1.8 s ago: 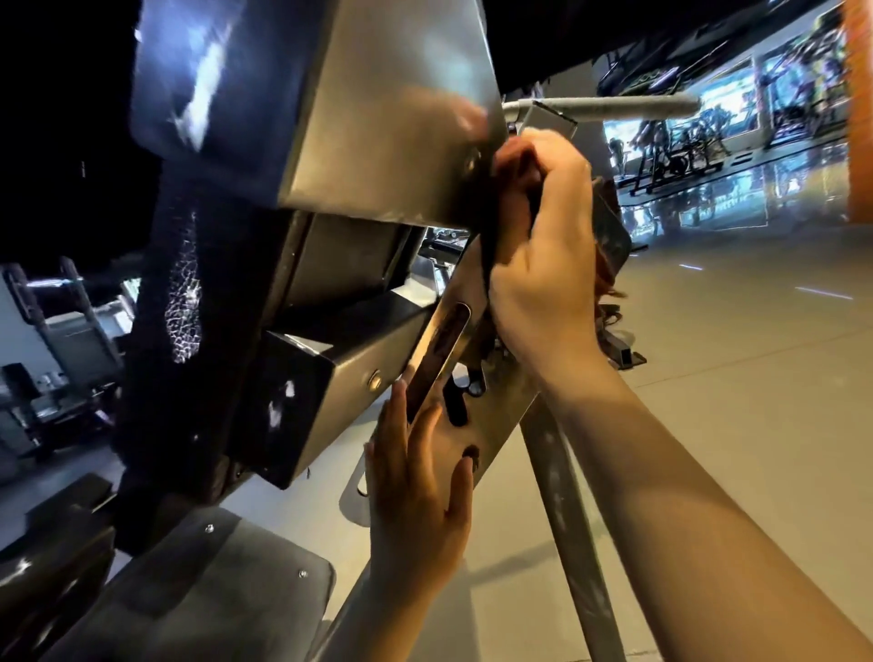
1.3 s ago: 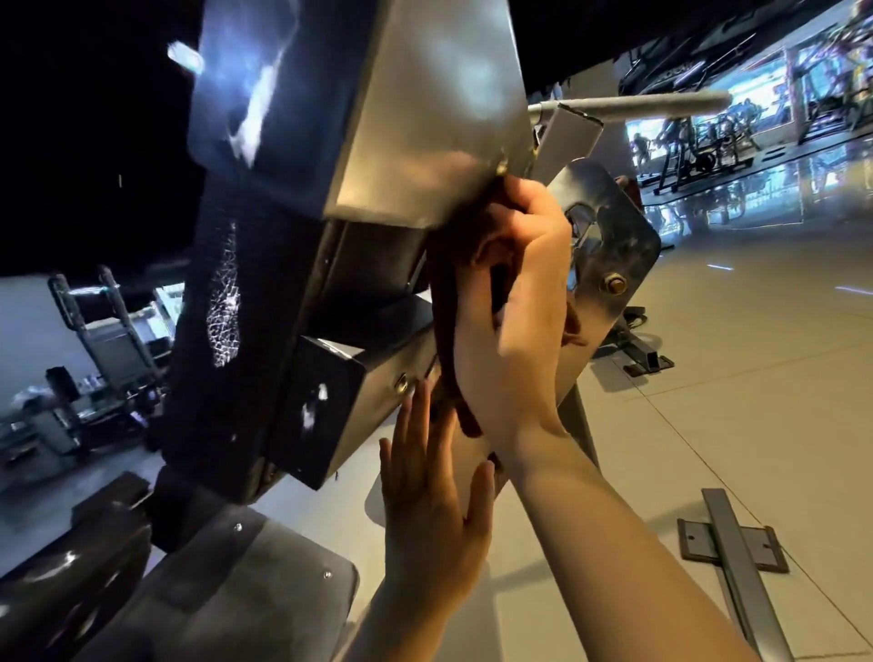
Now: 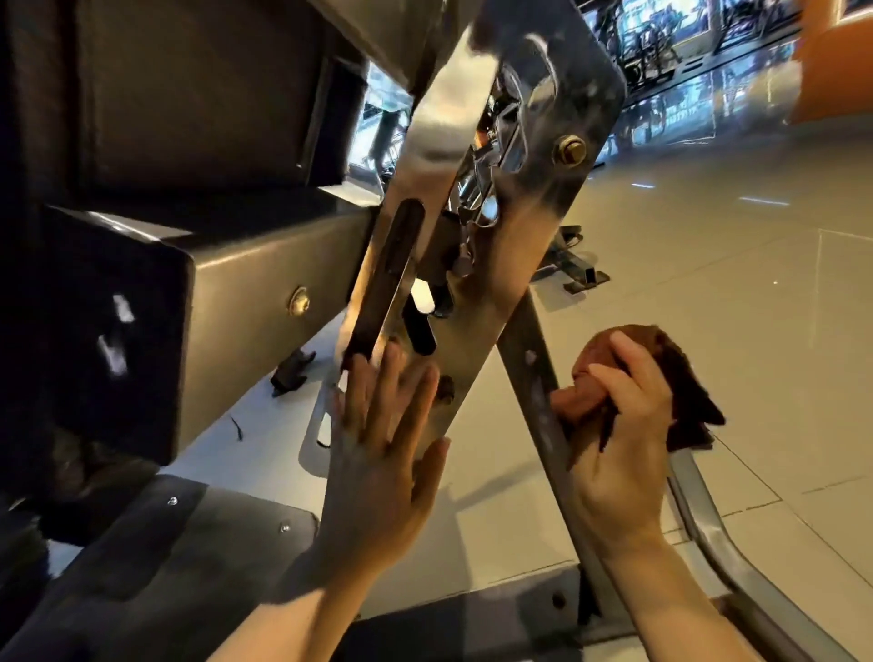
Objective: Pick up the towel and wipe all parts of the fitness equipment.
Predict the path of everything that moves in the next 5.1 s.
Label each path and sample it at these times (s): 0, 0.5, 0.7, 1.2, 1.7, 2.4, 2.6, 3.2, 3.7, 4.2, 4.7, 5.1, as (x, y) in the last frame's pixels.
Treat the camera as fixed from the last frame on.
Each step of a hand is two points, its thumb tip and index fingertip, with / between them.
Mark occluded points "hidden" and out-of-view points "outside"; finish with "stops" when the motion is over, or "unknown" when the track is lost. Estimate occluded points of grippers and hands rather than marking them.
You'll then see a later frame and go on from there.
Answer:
reddish-brown towel: (641, 382) (562, 427) (575, 431) (540, 408) (546, 403) (587, 521) (566, 472) (598, 554) (577, 478) (556, 385) (593, 535) (623, 609)
left hand: (444, 429)/(422, 356) (462, 431)/(445, 362) (463, 430)/(444, 365) (447, 422)/(435, 361) (444, 418)/(432, 355) (445, 422)/(438, 358) (447, 422)/(440, 359) (444, 419)/(435, 357) (436, 423)/(437, 359) (435, 426)/(438, 356) (537, 506)/(573, 459) (563, 600)/(551, 537)
right hand: (554, 397)/(592, 356) (524, 451)/(546, 403) (526, 438)/(532, 384) (510, 392)/(578, 363) (528, 368)/(595, 339) (578, 526)/(626, 498) (547, 445)/(606, 423) (562, 539)/(642, 521) (535, 460)/(593, 439) (508, 372)/(557, 324) (562, 531)/(623, 498) (587, 604)/(641, 577)

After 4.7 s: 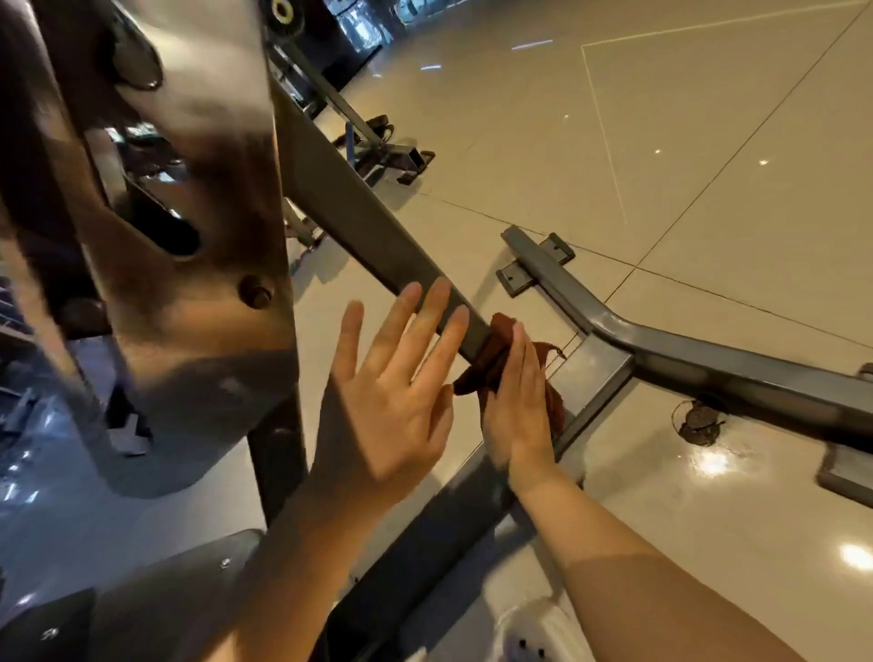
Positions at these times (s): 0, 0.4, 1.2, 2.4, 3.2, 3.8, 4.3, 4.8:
reddish-brown towel: (511, 369) (563, 417) (553, 408) (589, 370) (671, 355) (676, 352) outside (749, 373)
left hand: (443, 367)/(453, 298) (511, 440)/(477, 394) (514, 470)/(486, 438) (525, 493)/(501, 465) (538, 496)/(501, 472) (588, 469)/(551, 439) (599, 492)/(560, 458) (602, 479)/(555, 443)
right hand: (485, 384)/(521, 319) (535, 432)/(565, 384) (535, 431)/(550, 381) (619, 381)/(573, 362) (712, 378)/(687, 334) (662, 374)/(622, 322) (832, 416)/(818, 355) (727, 391)/(702, 335)

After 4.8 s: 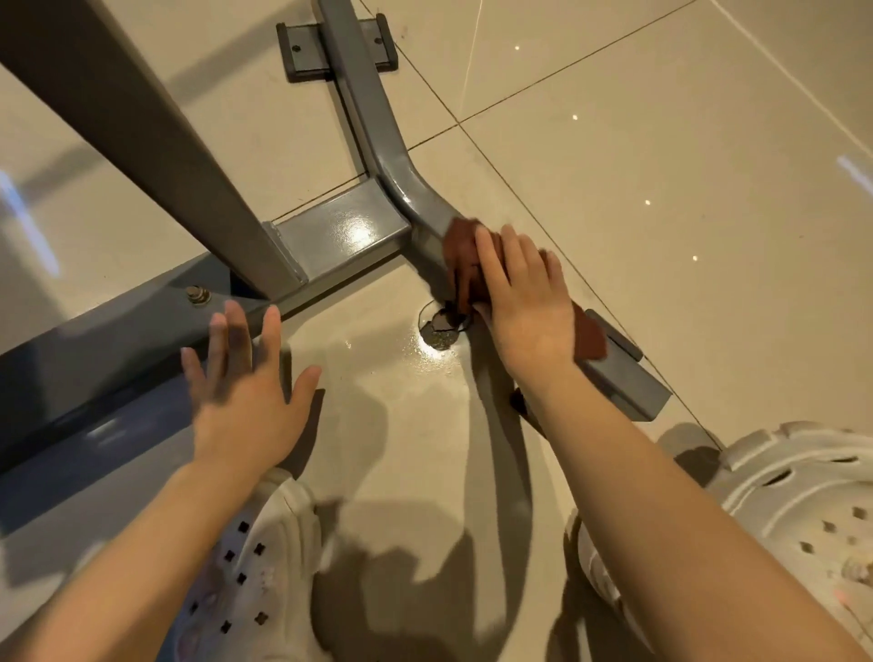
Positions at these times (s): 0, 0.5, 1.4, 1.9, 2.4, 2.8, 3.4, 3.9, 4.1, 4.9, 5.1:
reddish-brown towel: (511, 287) (604, 371) (376, 229) (405, 259) (126, 369) (53, 406) (142, 389) outside (41, 359) (163, 324) (167, 322)
left hand: (313, 366)/(268, 307) (313, 378)/(269, 321) (313, 358)/(252, 308) (208, 414)/(175, 369) outside (63, 420)/outside (62, 377)/(11, 318) outside outside (242, 330)/(165, 292) (248, 309)/(172, 283)
right hand: (484, 299)/(491, 229) (580, 382)/(594, 313) (341, 275)/(291, 225) (374, 280)/(355, 238) (81, 417)/(39, 353) (51, 399)/(5, 371) (131, 395)/(174, 310) (56, 313)/(28, 287) (111, 377)/(110, 377) (295, 326)/(300, 285) (267, 306)/(274, 251)

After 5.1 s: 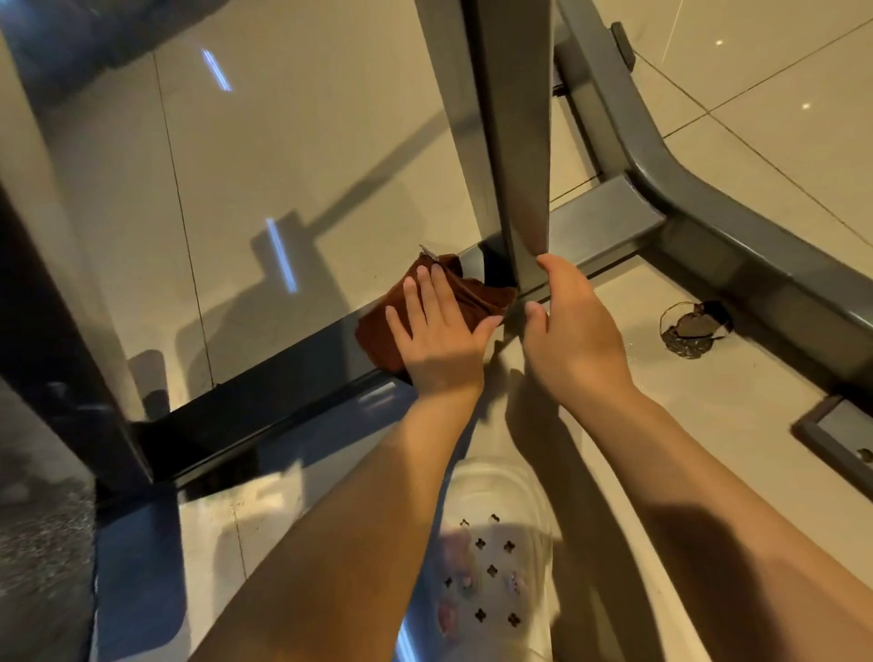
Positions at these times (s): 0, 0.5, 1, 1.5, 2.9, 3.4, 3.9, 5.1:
reddish-brown towel: (430, 311) (438, 301) (395, 328) (325, 366) (270, 395) (438, 365) (653, 408) hidden
left hand: (496, 302)/(433, 280) (498, 310)/(444, 262) (416, 362)/(385, 301) (355, 388)/(317, 328) (285, 432)/(258, 375) (458, 372)/(451, 316) (663, 392)/(608, 251) unknown
right hand: (531, 295)/(540, 244) (552, 288)/(542, 215) (527, 333)/(533, 260) (380, 375)/(381, 322) (401, 381)/(389, 321) (465, 362)/(466, 296) (672, 301)/(635, 250) unknown

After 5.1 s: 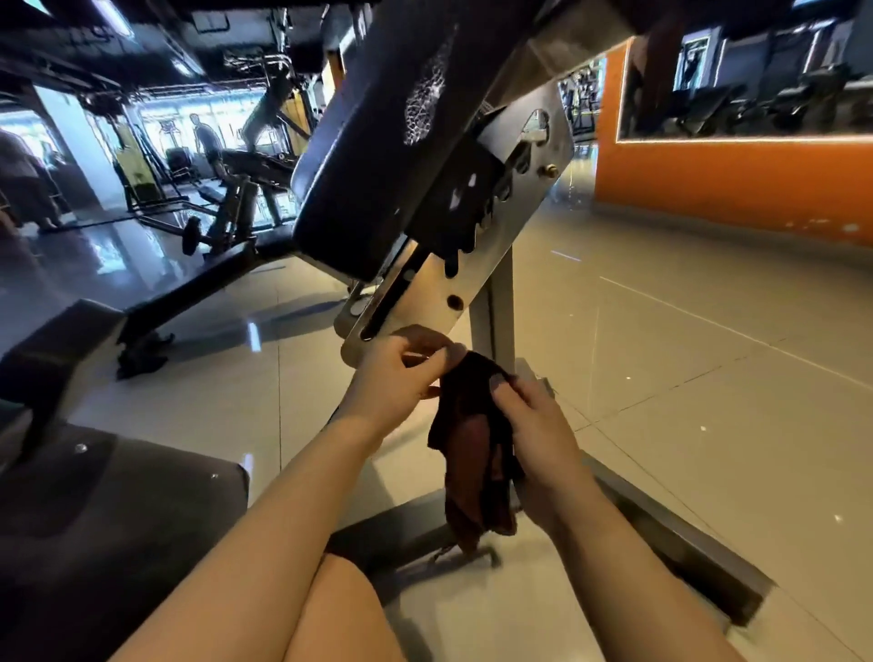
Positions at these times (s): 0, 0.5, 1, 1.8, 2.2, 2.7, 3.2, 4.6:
reddish-brown towel: (475, 450) (437, 340) (438, 327) (418, 375) (440, 321) (397, 420) (383, 445) (362, 444)
left hand: (456, 343)/(459, 344) (370, 341)/(362, 308) (410, 346)/(374, 325) (378, 330)/(366, 312) (366, 338)/(380, 320) (359, 341)/(367, 319) (361, 344)/(364, 319) (311, 427)/(320, 387)
right hand: (489, 377)/(476, 389) (390, 334)/(415, 300) (393, 315)/(426, 284) (382, 370)/(414, 340) (391, 302)/(417, 271) (362, 405)/(393, 382) (340, 430)/(379, 410) (335, 428)/(377, 422)

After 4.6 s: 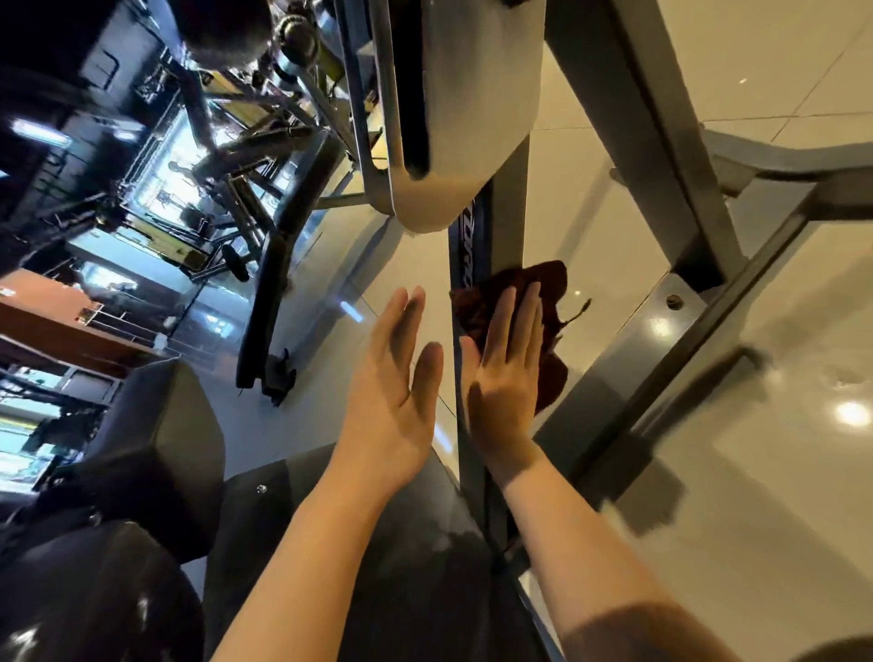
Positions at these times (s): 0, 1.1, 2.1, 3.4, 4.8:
reddish-brown towel: (516, 328) (496, 370) (479, 359) (482, 396) (487, 399)
left hand: (436, 347)/(411, 291) (456, 377)/(437, 361) (410, 347)/(399, 335) (489, 358)/(456, 350) (501, 374)/(456, 359)
right hand: (468, 331)/(517, 289) (498, 339)/(475, 293) (484, 322)/(490, 307) (506, 339)/(455, 322) (534, 242)/(464, 247)

